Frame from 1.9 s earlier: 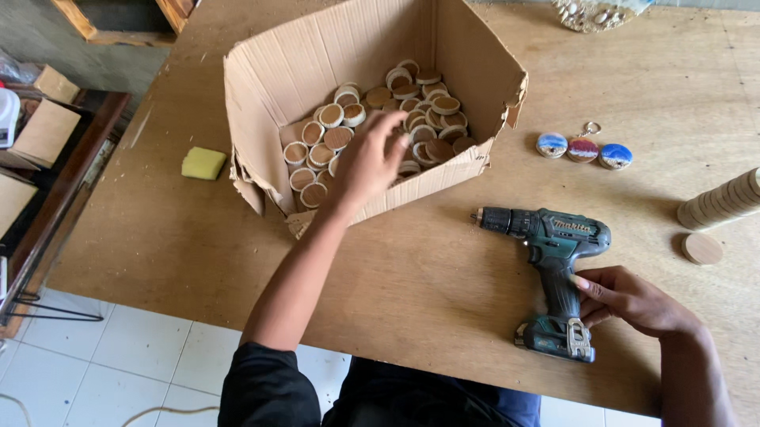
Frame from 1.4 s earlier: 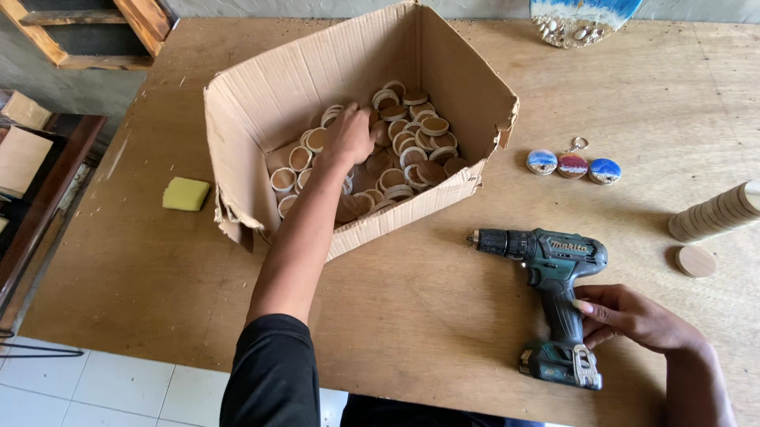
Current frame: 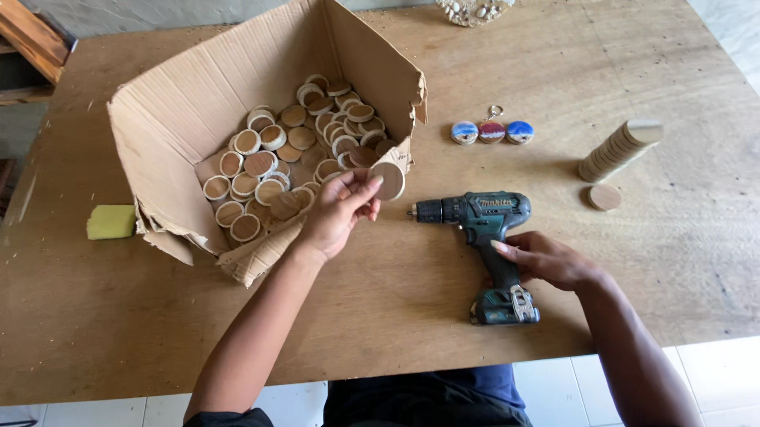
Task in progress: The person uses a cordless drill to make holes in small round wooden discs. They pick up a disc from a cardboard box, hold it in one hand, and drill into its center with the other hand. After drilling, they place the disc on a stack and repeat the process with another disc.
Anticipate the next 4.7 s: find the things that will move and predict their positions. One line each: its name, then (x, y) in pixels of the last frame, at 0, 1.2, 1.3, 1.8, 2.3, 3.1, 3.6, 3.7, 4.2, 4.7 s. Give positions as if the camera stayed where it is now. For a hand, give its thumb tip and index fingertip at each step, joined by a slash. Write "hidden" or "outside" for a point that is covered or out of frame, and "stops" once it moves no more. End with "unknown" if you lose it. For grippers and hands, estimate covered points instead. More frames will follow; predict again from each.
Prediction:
teal and black Makita cordless drill: (487, 231) (519, 227) (525, 225) (517, 226) (503, 223) (511, 227) (509, 234) stops
small round wooden disc: (386, 181) (391, 210) (394, 211) (403, 215) stops
left hand: (379, 180)/(381, 180) (386, 210)/(386, 210) (389, 211)/(389, 210) (398, 212)/(399, 215) (398, 207)/(397, 209) (393, 209)/(394, 209) (394, 212)/(401, 211) (392, 211)/(397, 212) (395, 206)/(400, 204) (396, 206)/(401, 207)
right hand: (495, 247)/(488, 256) (514, 243)/(481, 234) (524, 235)/(481, 237) (523, 241)/(482, 226) (519, 213)/(470, 225) (514, 235)/(476, 231) (508, 238)/(475, 233) (507, 240)/(477, 238) (503, 250)/(477, 237) (504, 248)/(475, 237)

